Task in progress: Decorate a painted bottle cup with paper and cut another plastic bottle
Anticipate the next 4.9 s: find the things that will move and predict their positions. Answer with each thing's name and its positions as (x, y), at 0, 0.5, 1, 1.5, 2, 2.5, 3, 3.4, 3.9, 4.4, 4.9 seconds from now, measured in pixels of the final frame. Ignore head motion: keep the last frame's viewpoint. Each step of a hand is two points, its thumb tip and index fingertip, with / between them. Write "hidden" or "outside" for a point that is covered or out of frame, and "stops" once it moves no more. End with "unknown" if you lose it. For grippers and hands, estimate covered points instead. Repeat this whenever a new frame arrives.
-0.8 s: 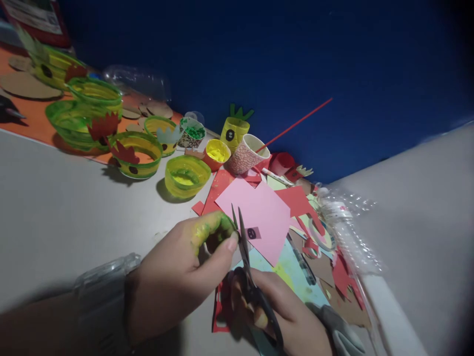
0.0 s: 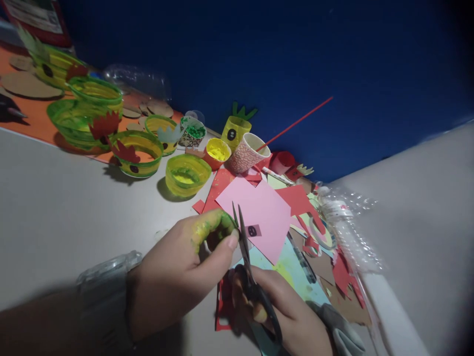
left hand: (234, 234)/(234, 248) (233, 234)/(228, 252) (233, 231)/(228, 250) (232, 232)/(228, 251) (232, 234)/(228, 251) (236, 234)/(226, 253) (235, 232)/(227, 251) (236, 230)/(229, 249) (234, 232)/(227, 251) (233, 236)/(228, 252) (234, 238)/(229, 255)

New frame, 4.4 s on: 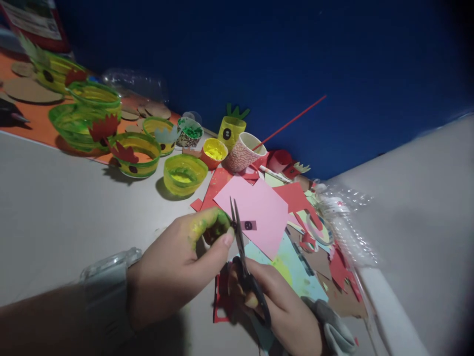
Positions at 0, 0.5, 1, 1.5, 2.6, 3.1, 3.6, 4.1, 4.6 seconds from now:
pink paper strip with black dot: (249, 225) (247, 231) (249, 232) (249, 231) (249, 231) (250, 233) (248, 240) (251, 238) (252, 237)
right hand: (239, 288)/(241, 300) (237, 291)/(245, 299) (240, 291)/(244, 299) (247, 297)/(243, 304) (246, 297)/(241, 303) (242, 295)/(241, 304) (239, 295)/(240, 301) (240, 298)/(239, 299) (236, 293)/(239, 300)

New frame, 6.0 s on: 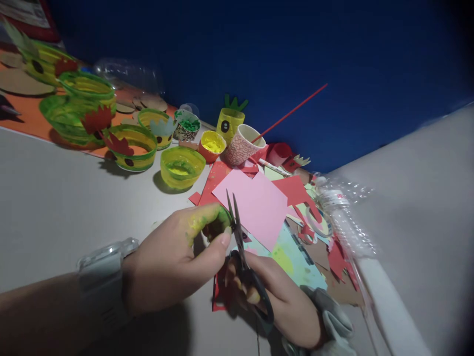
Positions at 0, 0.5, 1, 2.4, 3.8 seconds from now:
left hand: (224, 233)/(222, 243) (227, 232)/(228, 240) (226, 232)/(225, 242) (224, 231)/(228, 239) (227, 228)/(231, 236)

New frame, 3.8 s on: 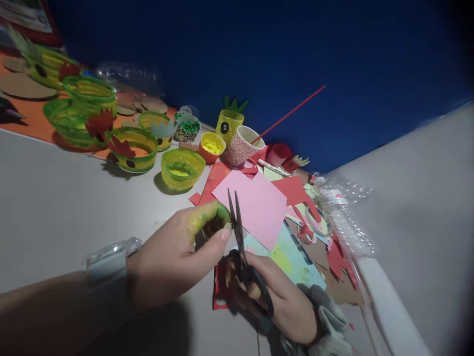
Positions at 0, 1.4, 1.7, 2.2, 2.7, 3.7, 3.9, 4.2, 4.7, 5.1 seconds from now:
black-handled scissors: (242, 256) (263, 216) (262, 211) stops
small black paper cutout: (233, 224) (233, 220) (233, 219) (231, 217) (231, 216) (242, 223) (243, 224) (243, 227) (247, 224) (248, 225)
left hand: (227, 227)/(231, 235) (229, 225)/(228, 235) (229, 225)/(230, 234) (230, 219)/(229, 226) (229, 219)/(230, 224) (237, 230)/(249, 221) (235, 232)/(252, 222) (235, 230)/(253, 222) (234, 229)/(248, 224) (235, 231)/(250, 227)
right hand: (244, 283)/(239, 290) (276, 228)/(275, 218) (275, 220)/(276, 220) (235, 263)/(232, 253) (234, 242)/(227, 248) (244, 221)/(237, 219) (244, 222)/(237, 221) (241, 228)/(240, 228) (252, 229)/(253, 223) (254, 226)/(251, 228)

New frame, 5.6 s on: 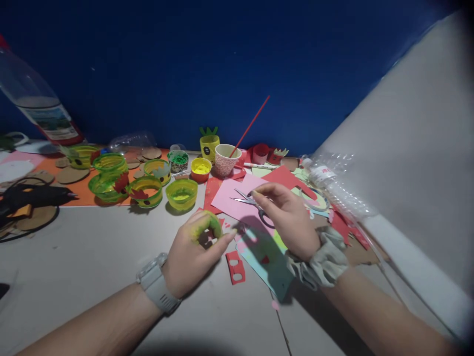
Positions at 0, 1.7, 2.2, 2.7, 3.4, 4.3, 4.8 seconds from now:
yellow-green painted bottle cup with pink trim: (181, 195) (194, 218) (190, 214) (190, 233) stops
small black paper cutout: (251, 193) (229, 202) (221, 209) (205, 233) (195, 230) stops
left hand: (231, 230)/(221, 239) (193, 220)/(188, 225) (207, 227)/(197, 222) (188, 241)/(187, 238) (186, 238)/(183, 238) stops
right hand: (254, 193)/(253, 196) (233, 201)/(231, 204) (228, 209)/(224, 213) (210, 230)/(208, 234) (201, 226)/(200, 230) (199, 227)/(196, 230) (200, 226)/(195, 229)

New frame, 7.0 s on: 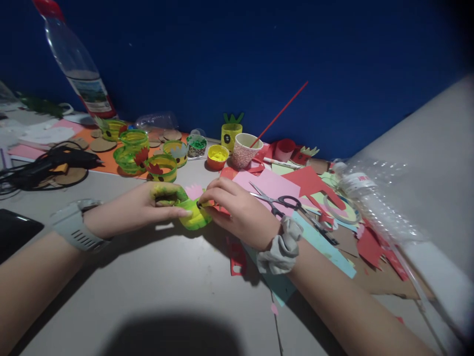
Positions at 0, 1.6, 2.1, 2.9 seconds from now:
yellow-green painted bottle cup with pink trim: (195, 213) hidden hidden (191, 190)
right hand: (209, 207)/(199, 207) (227, 191)/(220, 195) (225, 195)/(219, 198) (247, 241)/(242, 230)

